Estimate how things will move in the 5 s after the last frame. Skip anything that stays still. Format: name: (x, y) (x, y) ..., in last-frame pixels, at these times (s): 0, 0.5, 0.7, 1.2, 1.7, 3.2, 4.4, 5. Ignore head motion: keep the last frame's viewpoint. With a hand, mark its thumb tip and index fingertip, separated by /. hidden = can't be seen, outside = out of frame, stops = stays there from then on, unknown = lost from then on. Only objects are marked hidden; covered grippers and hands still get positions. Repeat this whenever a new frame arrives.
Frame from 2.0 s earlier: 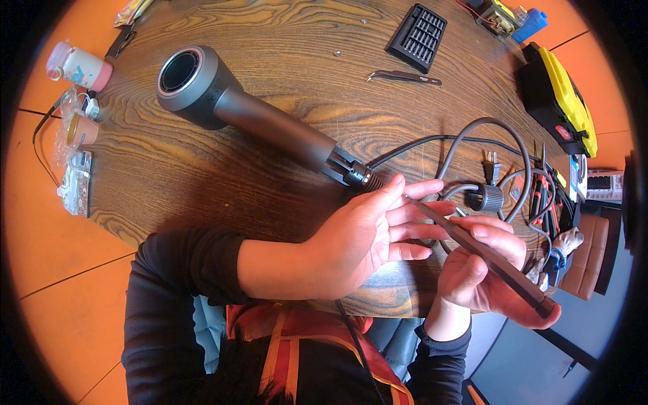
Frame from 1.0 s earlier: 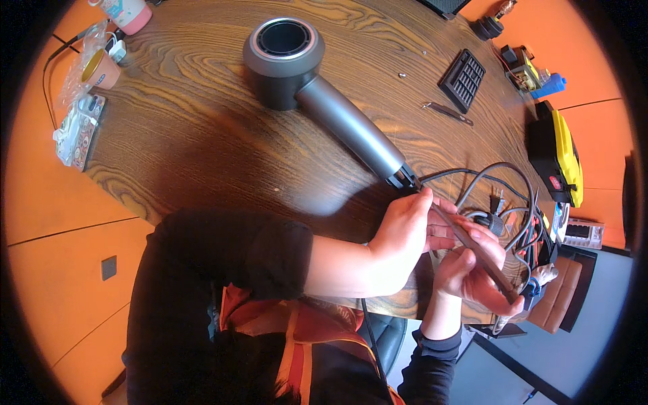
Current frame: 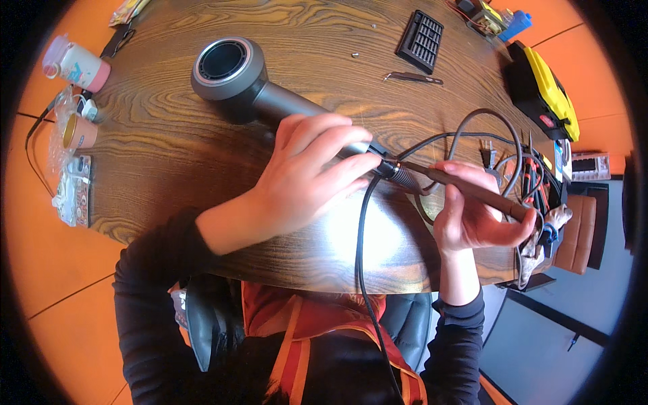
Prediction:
dark precision screwdriver: (468, 188) (461, 154) (462, 169) (459, 175) (456, 169) (454, 183) (450, 186) (457, 173)
left hand: (355, 183)/(363, 162) (368, 178)/(371, 164) (365, 178)/(370, 164) (362, 178)/(370, 165) (361, 176)/(370, 164) (364, 177)/(374, 173) stops
right hand: (438, 181)/(535, 208) (423, 164)/(510, 136) (425, 173)/(517, 159) (425, 179)/(458, 168) (414, 179)/(445, 151) (427, 196)/(457, 165) (429, 200)/(450, 161) (426, 190)/(447, 158)

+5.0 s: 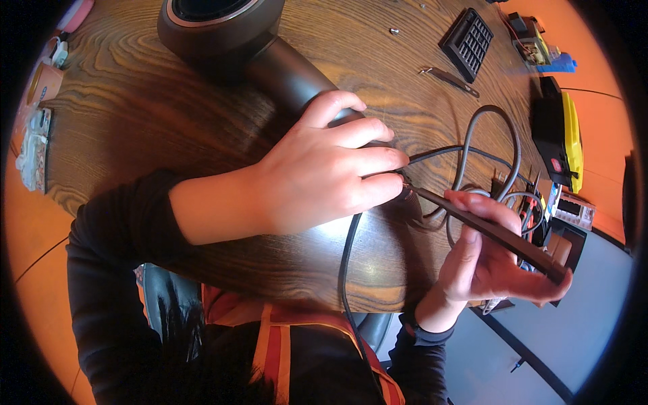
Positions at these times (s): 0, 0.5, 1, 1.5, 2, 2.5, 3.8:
dark precision screwdriver: (488, 229) (486, 239) (486, 235) (488, 230) (486, 234) (481, 241) (490, 223)
right hand: (448, 237)/(480, 205) (449, 224)/(480, 205) (474, 249)/(515, 210) (462, 231)/(483, 201) (456, 244)/(483, 204) (448, 230)/(475, 209) (431, 209)/(457, 185)

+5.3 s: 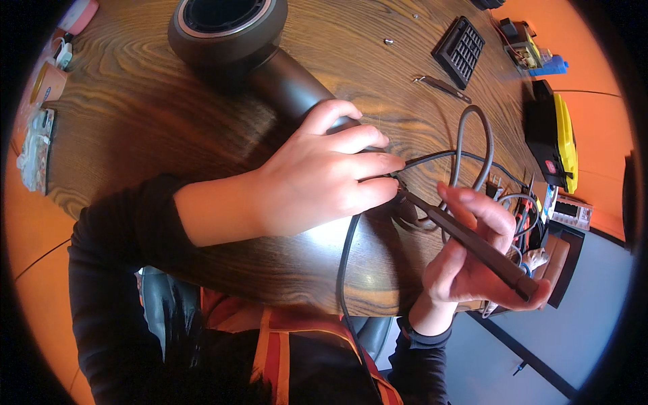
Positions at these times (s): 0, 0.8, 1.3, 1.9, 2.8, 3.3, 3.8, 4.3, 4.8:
dark precision screwdriver: (470, 240) (480, 225) (477, 229) (479, 228) (480, 224) (480, 228) (473, 242) (478, 228) (476, 227)
right hand: (440, 229)/(493, 200) (455, 218)/(563, 239) (437, 226)/(540, 223) (457, 229)/(517, 205) (438, 214)/(487, 203) (433, 220)/(498, 213) (439, 220)/(519, 220) (446, 216)/(542, 227) (442, 223)/(559, 246)

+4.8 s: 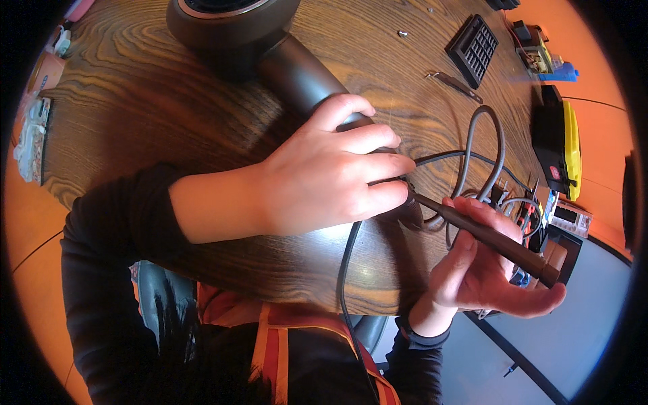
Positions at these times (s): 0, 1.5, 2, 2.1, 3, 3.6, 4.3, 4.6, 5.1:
dark precision screwdriver: (486, 235) (482, 240) (481, 240) (486, 228) (483, 233) (489, 222) (479, 241) (482, 231) (480, 239)
right hand: (452, 229)/(564, 261) (445, 215)/(569, 250) (449, 221)/(568, 256) (439, 220)/(562, 252) (437, 214)/(563, 242) (448, 210)/(565, 231) (443, 221)/(528, 237) (460, 226)/(506, 221) (455, 227)/(504, 215)

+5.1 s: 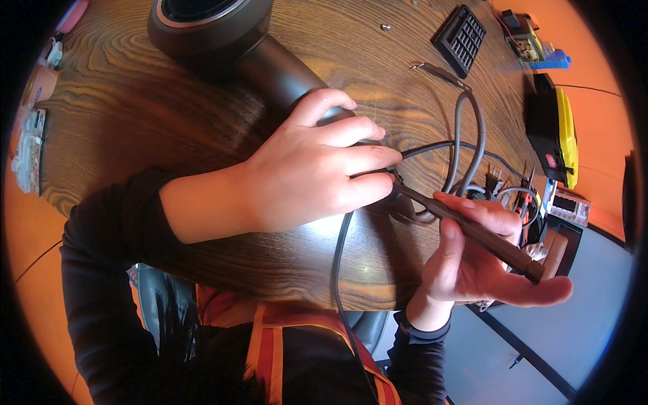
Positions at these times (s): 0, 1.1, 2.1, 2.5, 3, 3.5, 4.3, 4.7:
dark precision screwdriver: (472, 228) (473, 224) (474, 215) (476, 214) (470, 225) (488, 226) (477, 231) (472, 228)
left hand: (362, 183)/(375, 181) (364, 183)/(372, 181) (358, 184)/(378, 177) (360, 184)/(379, 176) (359, 185)/(379, 178) (358, 175)/(376, 165) stops
right hand: (444, 216)/(495, 202) (423, 207)/(514, 193) (454, 205)/(571, 243) (443, 204)/(560, 234) (450, 221)/(552, 218) (472, 224)/(572, 244) (443, 218)/(556, 236) (439, 216)/(554, 230)

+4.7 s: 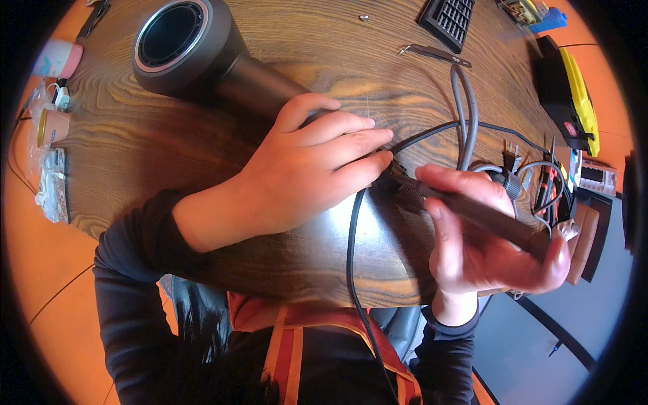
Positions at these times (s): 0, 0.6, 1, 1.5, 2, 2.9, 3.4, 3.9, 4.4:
gray hair dryer with cord: (247, 82) (252, 80) (250, 79) (251, 80) (248, 79) (250, 79) (248, 81) (241, 81) (235, 91)
dark precision screwdriver: (476, 212) (479, 208) (481, 203) (496, 199) (482, 202) (484, 196) (480, 206) (522, 171) (518, 177)
left hand: (360, 168)/(374, 159) (364, 169)/(379, 157) (362, 166)/(376, 155) (363, 172)/(379, 156) (362, 168)/(378, 156) (362, 178)/(381, 158) (357, 168)/(373, 158) (310, 157)/(351, 119) (329, 135)/(337, 135)
right hand: (443, 202)/(570, 205) (446, 198)/(565, 189) (450, 204)/(573, 215) (489, 202)/(592, 214) (453, 200)/(578, 219) (459, 196)/(585, 213) (457, 203)/(571, 203) (512, 169)/(580, 178) (505, 174)/(583, 188)

